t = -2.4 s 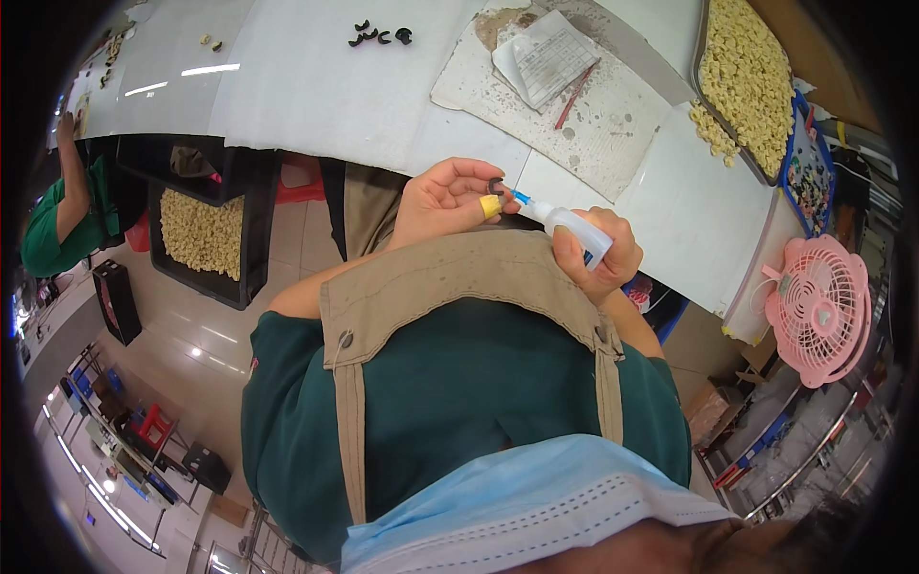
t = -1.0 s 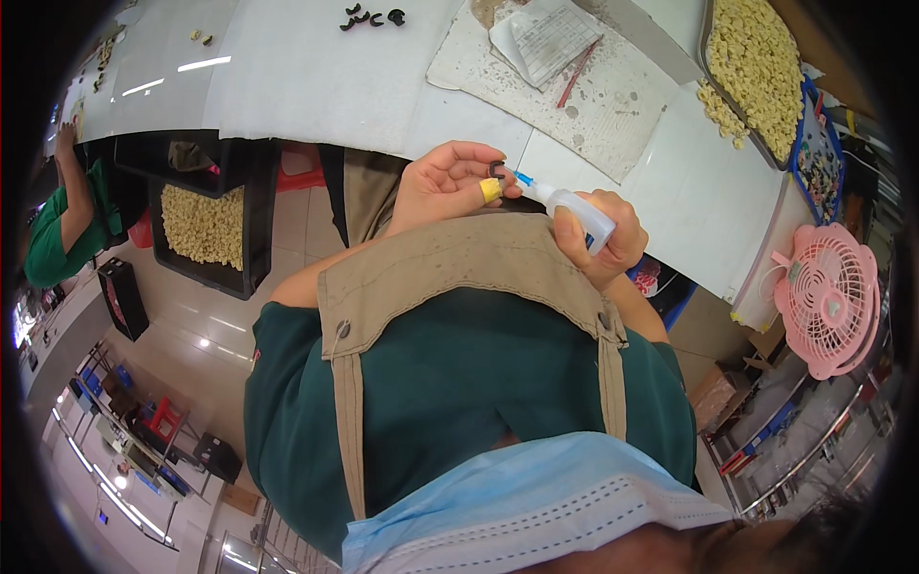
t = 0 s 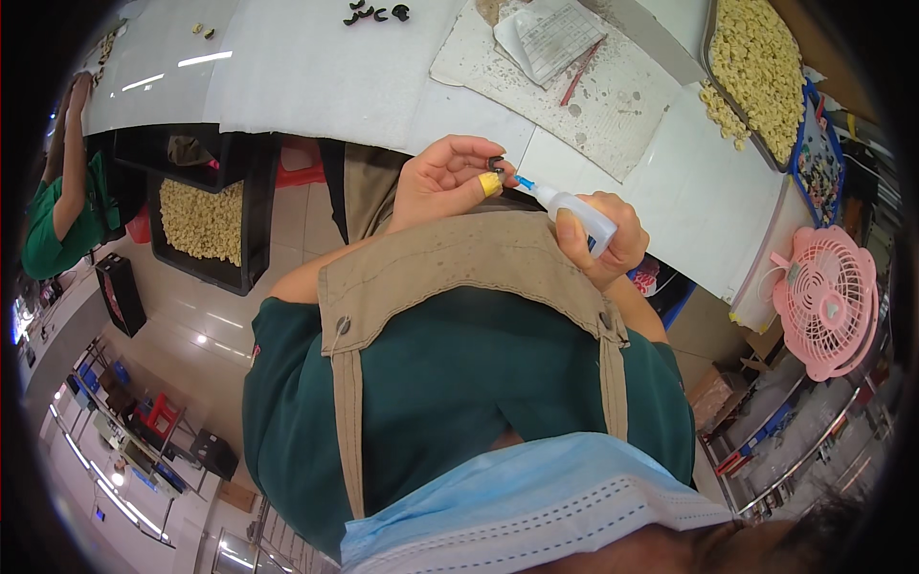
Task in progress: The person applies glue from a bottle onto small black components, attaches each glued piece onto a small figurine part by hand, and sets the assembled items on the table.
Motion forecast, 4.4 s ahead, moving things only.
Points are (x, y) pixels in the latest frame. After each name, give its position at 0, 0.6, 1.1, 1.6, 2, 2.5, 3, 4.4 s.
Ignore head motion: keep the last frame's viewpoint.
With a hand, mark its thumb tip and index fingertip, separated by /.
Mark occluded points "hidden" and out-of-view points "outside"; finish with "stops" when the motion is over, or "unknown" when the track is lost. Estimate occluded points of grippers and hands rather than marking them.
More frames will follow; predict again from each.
white glue bottle with blue nozzle: (580, 217) (627, 91) (613, 94) stops
small black curved component: (495, 164) (488, 151) (492, 157) (520, 156) (524, 168) (516, 206) (529, 191) (492, 141)
small cream figurine part: hidden hidden hidden (605, 166) (534, 173) (525, 206) (532, 195) (495, 144)
left hand: (492, 180)/(497, 149) (487, 168)/(489, 138) (492, 172)/(496, 144) (514, 167)/(521, 142) (509, 172)/(524, 152) (511, 207)/(526, 185) (519, 183)/(544, 185) (486, 142)/(503, 141)
right hand: (554, 214)/(579, 205) (629, 94)/(646, 94) (699, 99)/(707, 97) (597, 169)/(597, 140) (539, 174)/(526, 140) (527, 209)/(527, 179) (525, 207)/(541, 174) (515, 177)/(540, 129)

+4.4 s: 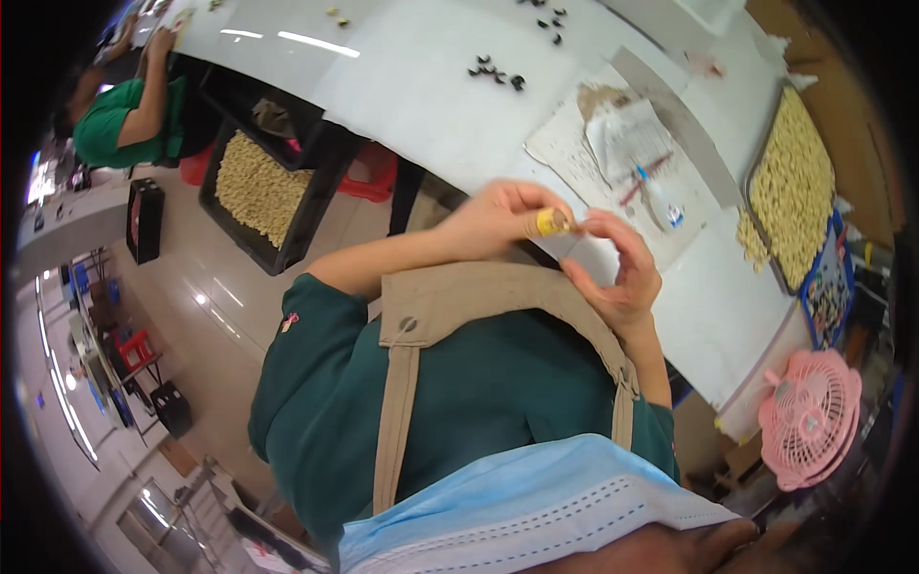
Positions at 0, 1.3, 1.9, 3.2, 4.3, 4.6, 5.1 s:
white glue bottle with blue nozzle: (662, 202) (662, 202) (664, 207) (627, 234) (618, 234) stops
small black curved component: (484, 60) (489, 43) (527, 170) (590, 229) stops
left hand: (558, 219)/(569, 222) (487, 51)/(489, 42) (540, 184)/(555, 173) (583, 232)/(598, 217) (582, 237)/(592, 221) stops
right hand: (570, 254)/(603, 222) (689, 214)/(702, 198) (657, 208)/(673, 196) (616, 229)/(627, 208) (607, 233)/(619, 207) stops

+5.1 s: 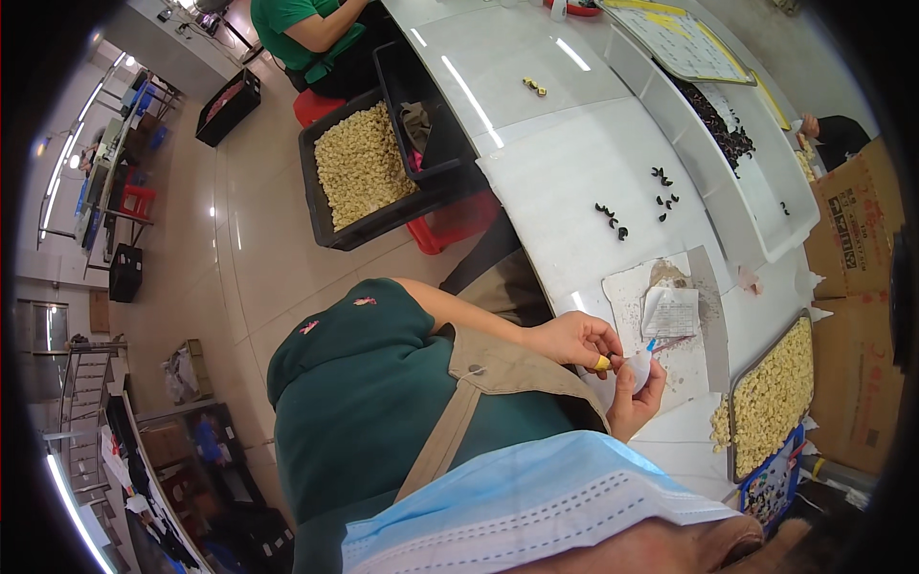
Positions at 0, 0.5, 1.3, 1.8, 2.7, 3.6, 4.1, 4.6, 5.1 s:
white glue bottle with blue nozzle: (636, 370) (641, 368) (666, 384) (634, 398) (613, 413) (613, 414) (610, 413) (658, 401) (677, 367)
small black curved component: (616, 362) (620, 360) (668, 275) (591, 346) (585, 356) (587, 354) (587, 354) (586, 346) (584, 344)
left hand: (606, 364)/(617, 357) (610, 361)/(621, 354) (655, 284)/(677, 256) (583, 355)/(596, 340) (576, 361)/(590, 350) (577, 361)/(593, 349) (577, 360)/(592, 349) (578, 353)/(589, 338) (579, 349)/(591, 334)
right hand: (626, 368)/(641, 356) (628, 365)/(643, 352) (673, 395)/(671, 375) (630, 396)/(633, 394) (596, 403)/(621, 406) (595, 403)/(620, 405) (596, 402)/(618, 405) (649, 397)/(669, 403) (716, 438)/(723, 447)

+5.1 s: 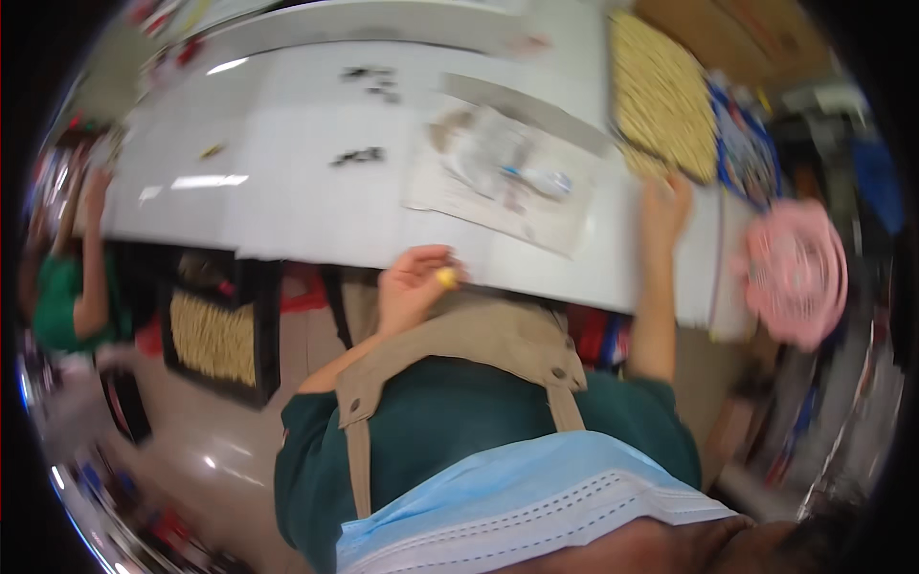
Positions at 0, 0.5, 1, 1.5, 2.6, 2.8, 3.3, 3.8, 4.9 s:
small black curved component: (452, 263) (469, 258) (459, 255) (470, 248) (481, 281) (482, 286) (485, 293) (479, 275) hidden
small cream figurine part: hidden hidden (529, 221) (517, 240) (487, 280) (487, 283) (488, 296) (480, 280) hidden
left hand: (452, 272)/(448, 248) (464, 271)/(467, 249) (458, 269)/(459, 242) (465, 260)/(469, 238) (476, 283)/(488, 271) (477, 289)/(489, 269) (486, 302)/(493, 290) (466, 268)/(494, 271) (341, 169)/(326, 157)
right hand: (653, 178)/(669, 176) (651, 191)/(656, 179) (530, 235)/(530, 211) (517, 251)/(513, 229) (487, 301)/(484, 266) (483, 298)/(483, 272) (481, 311)/(483, 280) (493, 281)/(492, 268) (521, 249)/(523, 239)

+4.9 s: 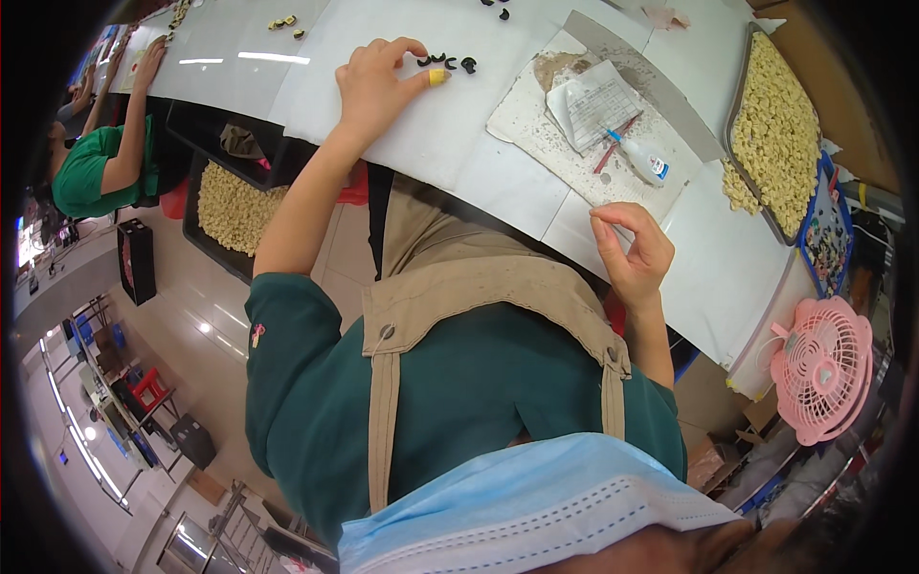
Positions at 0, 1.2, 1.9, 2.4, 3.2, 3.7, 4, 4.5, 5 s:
white glue bottle with blue nozzle: (645, 161) (611, 251) (589, 271) (594, 274) (605, 270) (641, 168) stops
small black curved component: (424, 62) (520, 214) (524, 223) (523, 225) (518, 223) (509, 213) (521, 216) (532, 219) (532, 217)
bunch of cream figurine parts: hidden hidden hidden hidden hidden hidden hidden (750, 210) (741, 229)
left hand: (427, 70)/(413, 54) (514, 229)/(523, 203) (516, 238)/(526, 212) (515, 239)/(523, 213) (509, 236)/(518, 210) (503, 226)/(509, 200) (513, 229)/(521, 204) (524, 233)/(532, 207) (525, 229)/(532, 204)
right hand: (597, 222)/(604, 213) (597, 252)/(616, 238) (565, 267)/(591, 261) (572, 270)/(597, 264) (592, 262)/(610, 253) (701, 172)/(706, 170) (716, 176)/(727, 171) (725, 188)/(773, 198) (717, 235)/(722, 228)

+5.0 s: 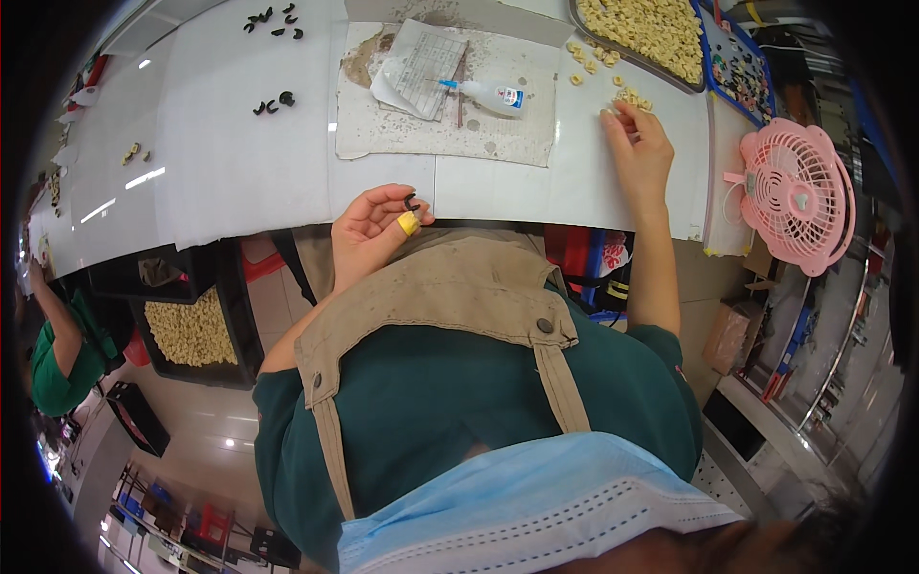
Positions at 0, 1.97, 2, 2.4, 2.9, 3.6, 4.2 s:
small cream figurine part: hidden (416, 211) (412, 210) (407, 209) (402, 199) hidden hidden
left hand: (412, 217)/(407, 189) (398, 212)/(423, 200) (390, 207)/(422, 197) (382, 201)/(422, 193) (383, 198)/(413, 187) (247, 124)/(240, 107) (254, 122)/(251, 106)
right hand: (616, 117)/(618, 108) (418, 224)/(414, 194) (419, 219)/(415, 192) (425, 207)/(413, 190) (416, 197)/(410, 182) (452, 172)/(447, 157) (492, 94)/(497, 65)

